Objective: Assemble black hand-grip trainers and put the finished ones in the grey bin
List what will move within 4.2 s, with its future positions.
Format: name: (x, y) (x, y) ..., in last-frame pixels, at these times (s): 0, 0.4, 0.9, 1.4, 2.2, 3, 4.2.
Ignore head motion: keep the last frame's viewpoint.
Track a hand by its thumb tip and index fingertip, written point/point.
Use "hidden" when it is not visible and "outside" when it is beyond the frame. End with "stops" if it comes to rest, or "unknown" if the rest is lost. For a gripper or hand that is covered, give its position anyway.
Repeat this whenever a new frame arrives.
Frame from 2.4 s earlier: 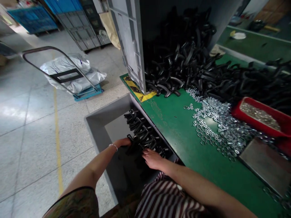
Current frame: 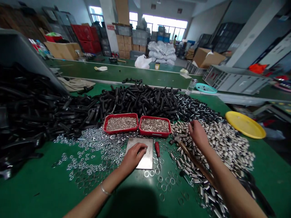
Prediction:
black grip handle with adjuster housing: hidden hidden hidden hidden (17, 151) (133, 140) hidden
silver metal adjuster knob: (189, 124) (148, 144) (145, 146) (145, 146) (144, 145) (150, 135) hidden
left hand: (146, 150)/(148, 148) (146, 145)/(146, 143) (144, 147)/(144, 146) (141, 153)/(144, 150) (19, 155)/(23, 153) (136, 145)/(135, 130) (134, 140)/(138, 143)
right hand: (189, 126)/(190, 126) (150, 143)/(151, 145) (146, 144)/(149, 147) (144, 143)/(143, 144) (144, 146)/(143, 142) (149, 137)/(151, 134) (120, 142)/(121, 144)

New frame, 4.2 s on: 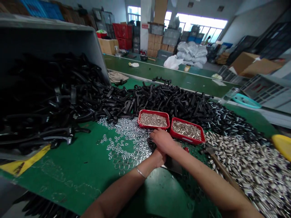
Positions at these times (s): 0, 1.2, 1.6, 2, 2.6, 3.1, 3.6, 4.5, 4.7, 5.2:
black grip handle with adjuster housing: hidden (168, 143) (168, 145) (168, 151) (164, 148) (169, 155) (172, 154) (172, 149) (170, 149) (171, 151)
silver metal adjuster knob: hidden (165, 135) (164, 133) (165, 135) (160, 132) (168, 138) (170, 137) (170, 138) (169, 137) (170, 139)
left hand: (170, 140)/(171, 144) (170, 138)/(171, 139) (170, 136)/(171, 137) (172, 137)/(172, 140) (168, 133)/(167, 137) (176, 141)/(175, 144) (175, 141)/(172, 144) (175, 141)/(175, 143) (174, 141)/(174, 143) (174, 144)/(173, 146)
right hand: (153, 138)/(152, 139) (175, 143)/(174, 142) (173, 146)/(173, 144) (197, 140)/(192, 135) (218, 130)/(217, 128) (183, 156)/(182, 151) (178, 149)/(177, 154) (179, 149)/(174, 159) (175, 151)/(174, 156) (176, 154)/(177, 156)

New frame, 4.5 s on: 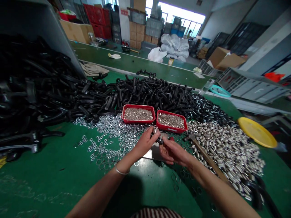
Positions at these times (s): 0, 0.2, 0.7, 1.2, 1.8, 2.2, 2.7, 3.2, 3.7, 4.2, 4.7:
wooden-handled hammer: (209, 160) (209, 160) (209, 160) (217, 161) (214, 162) (199, 171) (197, 164) (192, 158) (190, 155) (196, 169) (196, 169)
black grip handle with adjuster housing: (157, 140) (156, 141) (156, 142) (153, 144) (153, 144) (153, 144) (156, 146) (158, 148) (156, 143) (161, 145) (162, 159)
silver metal adjuster knob: (155, 130) (154, 129) (155, 131) (164, 142) (164, 142) (164, 143) (164, 143) (164, 144) (163, 144) (172, 137) (167, 141)
left hand: (159, 132)/(160, 134) (158, 132)/(158, 134) (159, 135)/(158, 137) (166, 121)/(166, 122) (168, 115)/(166, 116) (184, 154)/(180, 154) (157, 138)/(157, 140) (163, 146)/(161, 139) (162, 148)/(158, 133) (150, 131)/(149, 120) (111, 103)/(108, 96)
right hand: (163, 139)/(159, 150) (160, 142)/(159, 146) (161, 144)/(163, 146) (202, 149)/(199, 149) (201, 148)/(203, 151) (190, 151)/(191, 153) (189, 153)/(187, 155) (185, 154)/(181, 151) (181, 146)/(178, 143) (172, 138)/(167, 142) (168, 142)/(164, 145)

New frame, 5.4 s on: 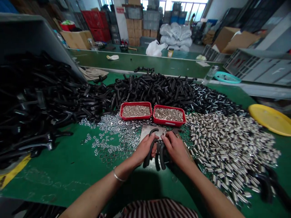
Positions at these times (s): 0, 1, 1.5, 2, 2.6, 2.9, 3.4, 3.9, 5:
black grip handle with adjuster housing: (162, 155) (161, 159) (154, 147) (153, 146) (153, 146) (153, 146) (153, 146) (153, 146) (156, 146)
black curved grip handle: (150, 148) (155, 141) (155, 134) (149, 134) stops
silver metal adjuster knob: (164, 135) (167, 144) (163, 140) (160, 136) (160, 136) (160, 136) (160, 136) hidden hidden
left hand: (154, 133)/(159, 138) (161, 152)/(156, 144) (158, 143)/(152, 136) (162, 112)/(161, 114) (161, 111)/(162, 112) (155, 132)/(155, 133) (154, 136)/(153, 137) (157, 135)/(155, 137) (154, 147)/(158, 137)
right hand: (163, 136)/(164, 140) (160, 146)/(160, 149) (160, 132)/(160, 130) (166, 116)/(165, 116) (172, 110)/(170, 110) (170, 130)/(168, 129) (181, 139)/(178, 139) (172, 139)/(172, 140) (164, 134)/(164, 135)

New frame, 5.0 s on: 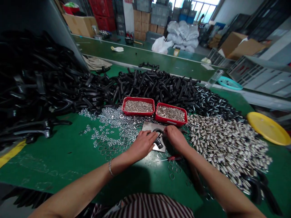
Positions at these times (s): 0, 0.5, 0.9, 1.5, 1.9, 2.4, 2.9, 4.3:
wooden-handled hammer: (191, 167) (191, 167) (196, 154) (189, 150) (193, 150) (193, 153) stops
red-handled screwdriver: (171, 159) (171, 159) (171, 159) (171, 159) (171, 159) (173, 152) (171, 137) (161, 120)
black grip handle with adjuster housing: (157, 143) (157, 143) (158, 143) (156, 141) (157, 143) (150, 142) (152, 146) (148, 142)
black curved grip handle: (157, 131) (155, 131) (154, 131) (153, 135) (156, 134) (160, 139) (159, 139) (157, 141)
left hand: (155, 144)/(160, 134) (160, 142)/(159, 130) (161, 136)/(160, 131) (155, 142)/(152, 127) (155, 141)/(153, 125) (147, 133)/(147, 127) (159, 148)/(157, 139) (152, 142)/(152, 131)
right hand: (165, 132)/(165, 133) (181, 141)/(186, 141) (184, 140)/(186, 140) (175, 142)/(174, 140) (181, 134)/(182, 135) (179, 154)/(178, 153) (170, 137)/(168, 137) (162, 115)/(158, 120)

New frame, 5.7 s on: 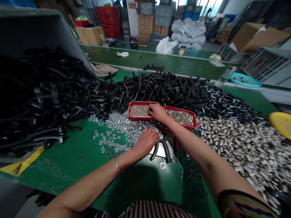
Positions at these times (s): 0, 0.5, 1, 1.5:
left hand: (159, 139)/(157, 140) (160, 143)/(161, 142) (144, 121)/(146, 121) (141, 108)/(143, 109)
right hand: (150, 112)/(148, 111) (160, 124)/(160, 125) (162, 141)/(161, 142) (162, 141)/(161, 143)

